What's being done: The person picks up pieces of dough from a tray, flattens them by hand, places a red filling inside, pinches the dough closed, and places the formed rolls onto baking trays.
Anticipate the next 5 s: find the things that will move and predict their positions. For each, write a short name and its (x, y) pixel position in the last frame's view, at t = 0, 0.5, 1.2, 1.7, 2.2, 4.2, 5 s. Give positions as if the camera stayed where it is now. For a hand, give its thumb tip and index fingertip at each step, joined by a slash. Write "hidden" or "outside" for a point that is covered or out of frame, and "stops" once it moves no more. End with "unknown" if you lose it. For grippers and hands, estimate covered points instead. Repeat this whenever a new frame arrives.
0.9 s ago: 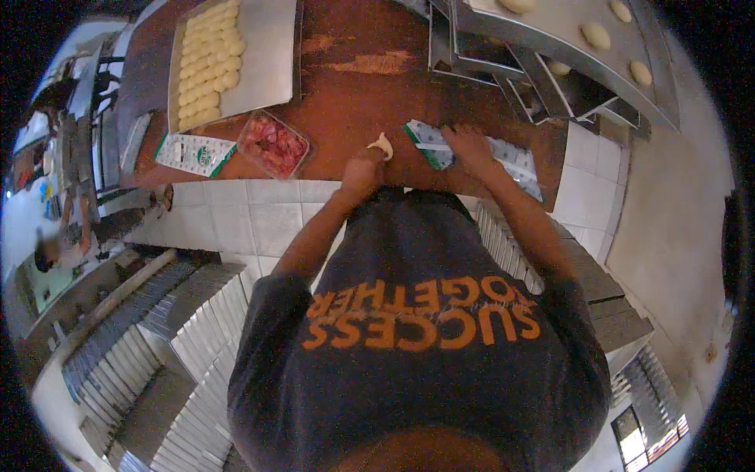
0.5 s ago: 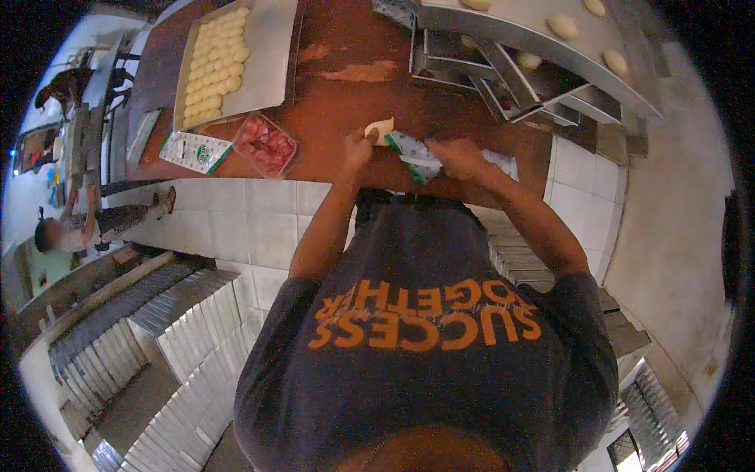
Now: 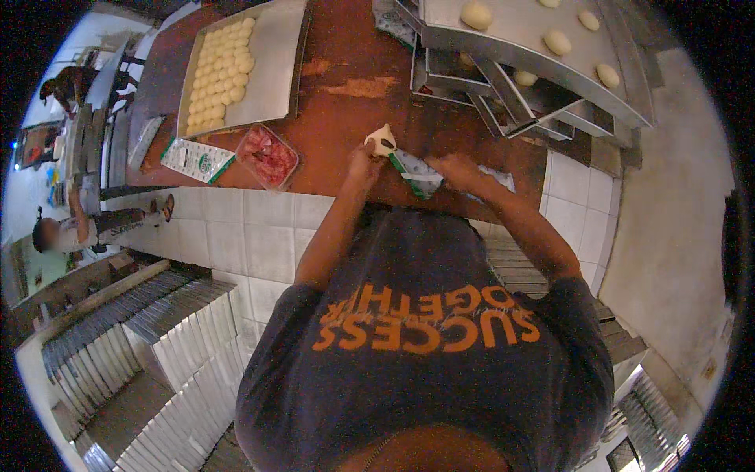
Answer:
filled dough piece: (381, 140) (362, 125) (365, 108) (374, 110) (404, 132) (516, 120) (576, 171)
filled green and white piping bag: (448, 176) (464, 186) stops
left hand: (372, 139)/(379, 139) (338, 121)/(353, 119) (368, 102)/(366, 93) (377, 106)/(384, 100) (412, 135)/(419, 126) (527, 140)/(531, 119) (581, 195)/(590, 185)
right hand: (444, 183)/(428, 163) (374, 120)/(377, 111) (369, 113)/(374, 97) (385, 123)/(383, 110) (419, 145)/(423, 128) (552, 158)/(565, 146) (608, 181)/(590, 155)

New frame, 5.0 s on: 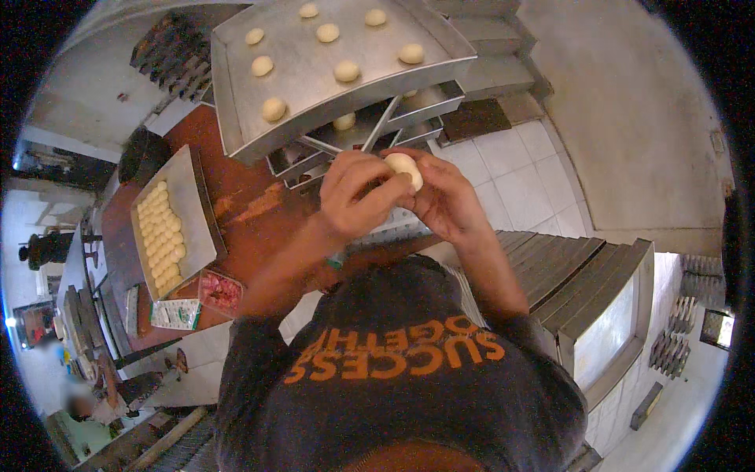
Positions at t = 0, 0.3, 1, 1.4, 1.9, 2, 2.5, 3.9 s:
filled dough piece: (402, 172) (383, 166) outside outside stops
left hand: (408, 192)/(402, 180) (370, 176)/(347, 152) (260, 270)/(246, 266) (274, 287)/(268, 286) (260, 277)/(256, 274) (242, 298)/(238, 293) (215, 354)/(212, 351) (227, 282)/(225, 267)
right hand: (428, 156)/(398, 151) (403, 152)/(380, 146) outside outside (279, 181)/(274, 175) (254, 260)/(249, 253) (224, 279)/(219, 274) (357, 162)/(359, 153)

